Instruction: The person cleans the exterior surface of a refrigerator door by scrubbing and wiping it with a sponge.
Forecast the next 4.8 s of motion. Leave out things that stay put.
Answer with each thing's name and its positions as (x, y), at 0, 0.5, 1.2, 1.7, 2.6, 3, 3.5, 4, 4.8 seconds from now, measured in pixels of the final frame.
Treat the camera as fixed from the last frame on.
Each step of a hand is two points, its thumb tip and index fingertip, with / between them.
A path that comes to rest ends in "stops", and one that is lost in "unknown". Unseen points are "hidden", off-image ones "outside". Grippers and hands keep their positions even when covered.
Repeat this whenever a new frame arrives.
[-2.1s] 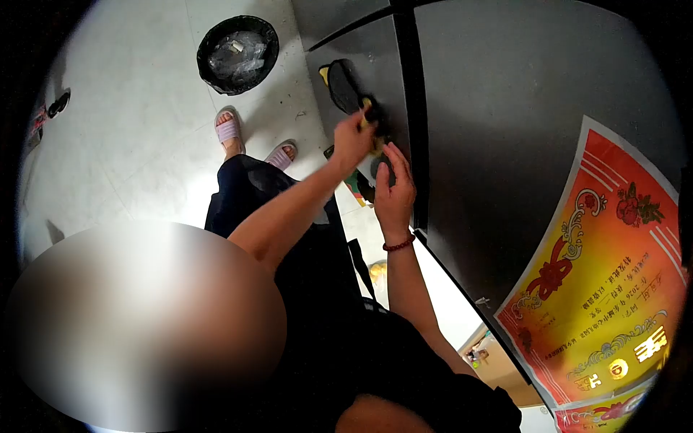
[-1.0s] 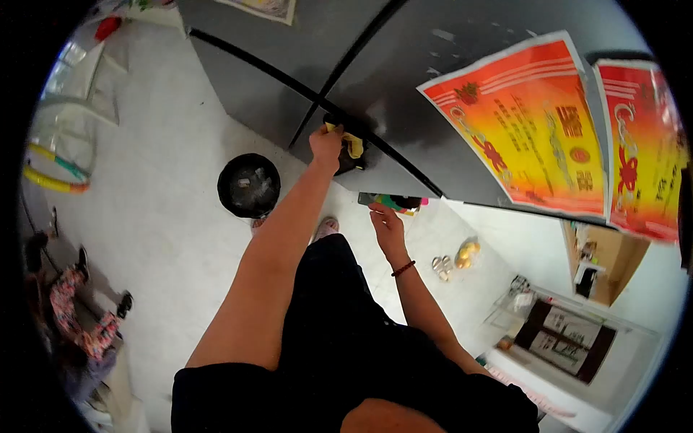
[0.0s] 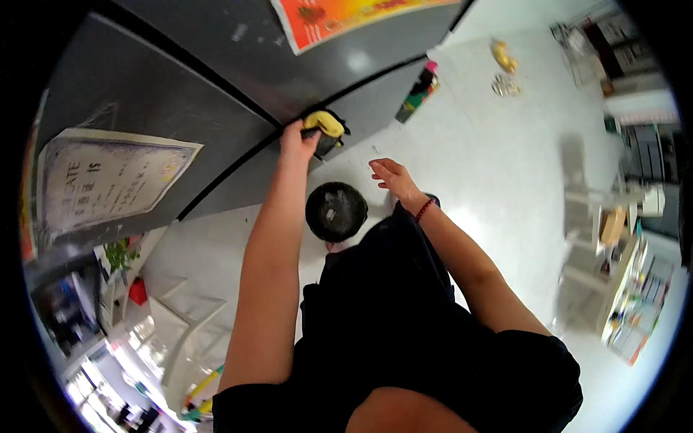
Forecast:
yellow and gray cleaning cloth: (326, 129) (324, 129) (324, 128) (323, 135) (330, 123) (331, 133) (330, 125) (336, 126) (341, 127)
left hand: (298, 119)/(302, 115) (298, 117)/(304, 111) (298, 116)/(304, 111) (302, 127)/(303, 123) (305, 123)/(315, 130) stops
right hand: (374, 164)/(371, 165) (417, 213)/(411, 215) (433, 212)/(425, 213) (357, 158)/(359, 148) (328, 121)/(334, 121) (318, 129)/(326, 128) (331, 122)/(338, 124) stops

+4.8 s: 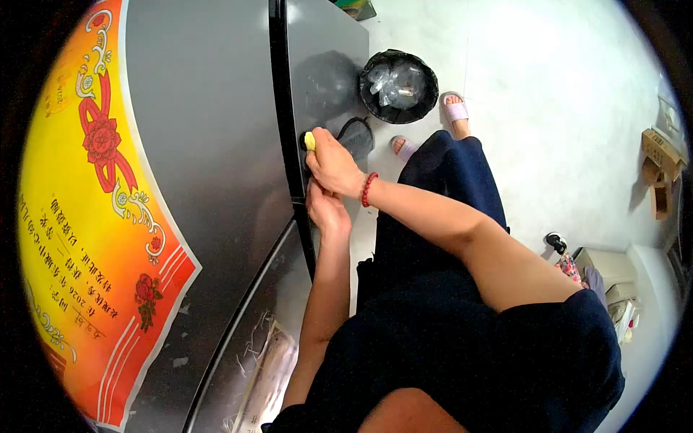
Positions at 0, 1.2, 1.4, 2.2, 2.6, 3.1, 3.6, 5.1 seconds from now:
yellow and gray cleaning cloth: (330, 137) (333, 143) (336, 141) (339, 140) (334, 137) (341, 131) (337, 137) (344, 143)

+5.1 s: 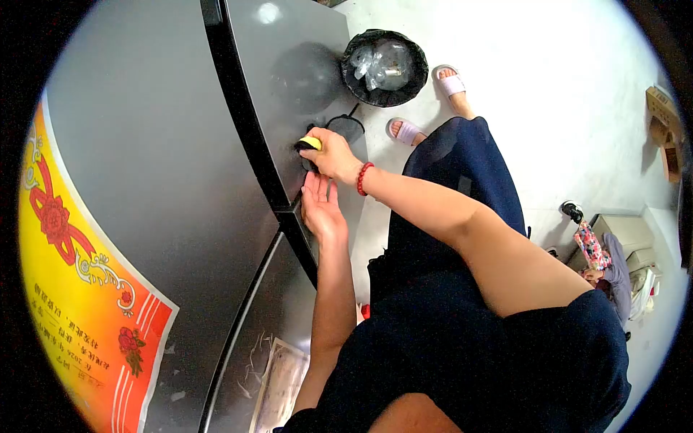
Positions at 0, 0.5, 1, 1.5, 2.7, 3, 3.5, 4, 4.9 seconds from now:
yellow and gray cleaning cloth: (325, 140) (322, 145) (322, 142) (322, 148) (323, 150) (322, 144) (326, 150) (319, 151) (321, 156)
left hand: (302, 187)/(311, 173) (303, 187)/(309, 174) (306, 191)/(308, 179) (313, 194)/(313, 182) (311, 187)/(316, 174) (311, 187)/(316, 175) (312, 187)/(315, 175) (311, 187)/(314, 175) (321, 178)/(309, 168)

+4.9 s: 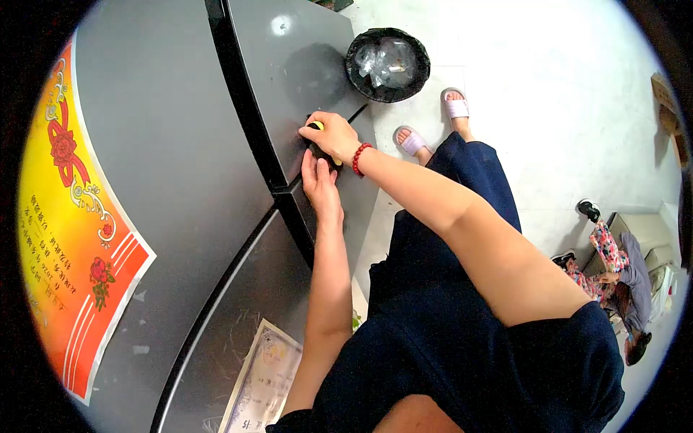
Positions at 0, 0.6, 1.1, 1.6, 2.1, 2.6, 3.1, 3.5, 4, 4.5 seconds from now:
yellow and gray cleaning cloth: (319, 139) (323, 134) (333, 119) (333, 122) (336, 124) (333, 121) (339, 133) (337, 127) (340, 126) (335, 113)
right hand: (303, 132)/(311, 131) (305, 133)/(310, 131) (302, 133)/(308, 130) (305, 135)/(309, 132) (308, 134)/(311, 131) (305, 131)/(311, 128) (309, 155)/(313, 151) (309, 152)/(313, 147) (312, 152)/(317, 148) (318, 131)/(319, 120)

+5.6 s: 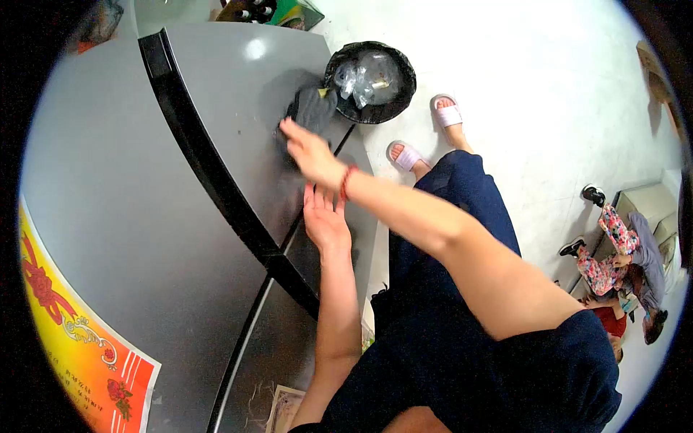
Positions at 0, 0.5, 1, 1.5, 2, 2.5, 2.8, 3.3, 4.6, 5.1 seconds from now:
yellow and gray cleaning cloth: (307, 115) (284, 126) (268, 91) (282, 66) (276, 70) (293, 63) (294, 72) (292, 56) (268, 107) (278, 101)
left hand: (306, 196)/(311, 180) (302, 192)/(310, 177) (292, 182)/(298, 168) (271, 149)/(275, 132) (273, 147)/(279, 132) (274, 148)/(282, 133) (275, 145)/(282, 131) (278, 144)/(290, 131) (247, 153)/(270, 138) (245, 154)/(270, 144)
right hand: (286, 144)/(277, 122) (266, 168)/(246, 146) (236, 129)/(218, 103) (243, 73)/(232, 57) (256, 87)/(242, 73) (259, 69)/(246, 54) (259, 77)/(243, 61) (261, 76)/(246, 59) (236, 116)/(250, 119) (238, 117)/(250, 120)

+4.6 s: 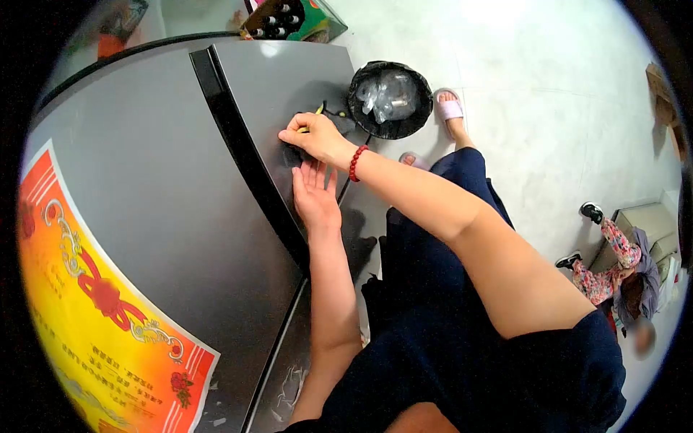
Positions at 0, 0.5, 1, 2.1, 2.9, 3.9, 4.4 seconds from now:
yellow and gray cleaning cloth: (312, 130) (319, 124) (316, 125) (319, 122) (318, 122) (293, 130) (293, 128)

